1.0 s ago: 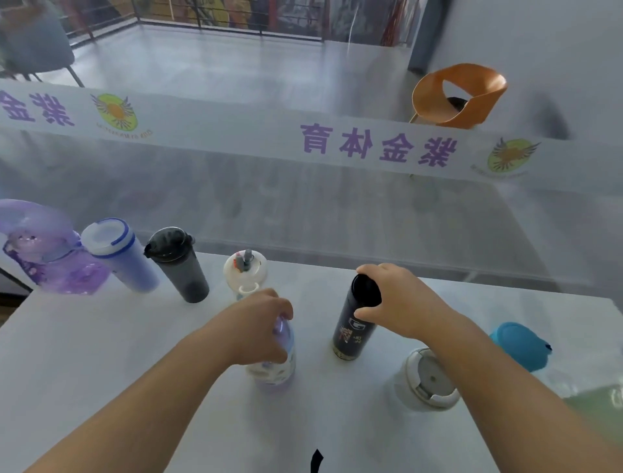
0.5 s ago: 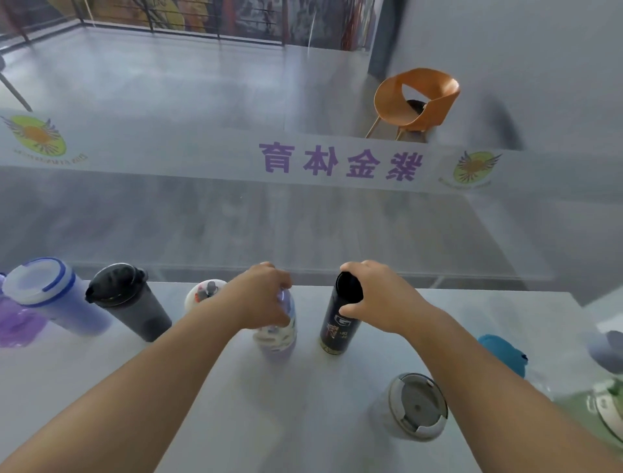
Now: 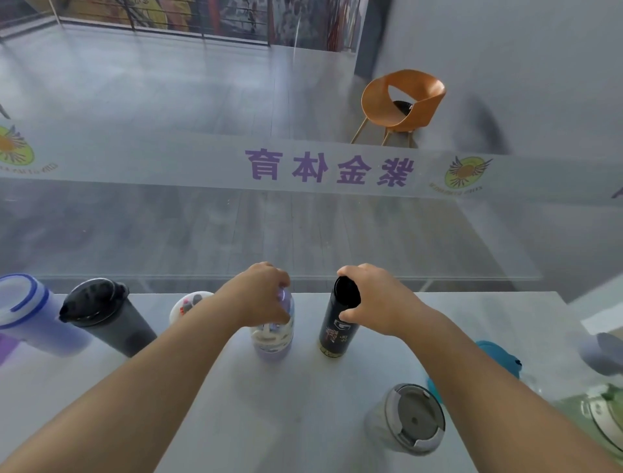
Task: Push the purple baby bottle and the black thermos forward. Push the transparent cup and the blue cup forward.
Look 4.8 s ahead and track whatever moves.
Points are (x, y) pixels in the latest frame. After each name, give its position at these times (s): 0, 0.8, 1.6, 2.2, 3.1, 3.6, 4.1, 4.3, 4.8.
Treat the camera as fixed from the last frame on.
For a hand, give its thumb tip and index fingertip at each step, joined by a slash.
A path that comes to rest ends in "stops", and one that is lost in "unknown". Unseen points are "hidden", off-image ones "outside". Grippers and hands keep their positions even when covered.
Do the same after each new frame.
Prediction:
transparent cup with beige lid: (407, 419) (407, 419) (407, 419) (420, 406) (425, 328) (429, 329) stops
blue cup: (489, 364) (489, 364) (489, 364) (478, 385) (473, 331) (473, 332) (494, 333) stops
left hand: (290, 313)/(292, 287) (304, 310)/(299, 283) (473, 460)/(459, 385) (445, 432)/(440, 375) (448, 330)/(430, 297) (451, 325)/(431, 294) (499, 312)/(475, 294) (559, 328)/(536, 309) outside
right hand: (340, 310)/(336, 272) (379, 301)/(381, 261) (544, 419)/(524, 365) (488, 391)/(471, 347) (491, 336)/(473, 301) (489, 345)/(465, 299) (549, 313)/(532, 275) (622, 325)/(602, 284) outside

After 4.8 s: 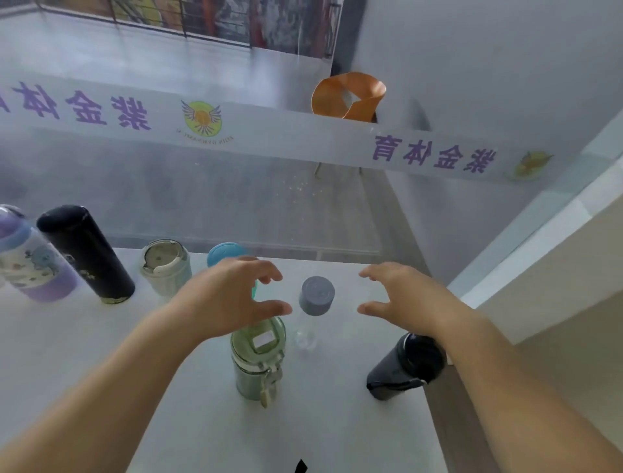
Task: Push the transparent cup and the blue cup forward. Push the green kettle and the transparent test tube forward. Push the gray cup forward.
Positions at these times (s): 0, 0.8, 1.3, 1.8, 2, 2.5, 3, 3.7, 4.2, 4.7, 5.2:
green kettle bottle: (258, 358) (271, 331) (298, 274) (304, 266) (305, 265) (305, 265) (309, 261) stops
transparent tube with gray cap: (312, 313) (321, 311) (347, 283) (347, 280) (346, 281) (349, 280) stops
dark gray cup with black lid and strap: (406, 367) (406, 367) (406, 367) (406, 367) (406, 367) (406, 367) (406, 367) (408, 366) (406, 368) (411, 300) (401, 288)
left hand: (298, 309)/(288, 275) (291, 320)/(290, 275) (312, 265)/(317, 232) (318, 253)/(327, 223) (319, 256)/(330, 223) (322, 242)/(326, 217) (338, 235)/(338, 218) (363, 342)/(352, 322) (366, 343)/(353, 324) (356, 327)/(347, 309) (348, 321)/(338, 301)
right hand: (356, 303)/(355, 266) (328, 303)/(319, 276) (353, 275)/(347, 249) (356, 270)/(347, 247) (353, 275)/(346, 247) (352, 272)/(353, 239) (375, 256)/(379, 229) (413, 349)/(399, 324) (411, 365)/(411, 343) (412, 291)/(408, 275) (404, 276)/(394, 261)

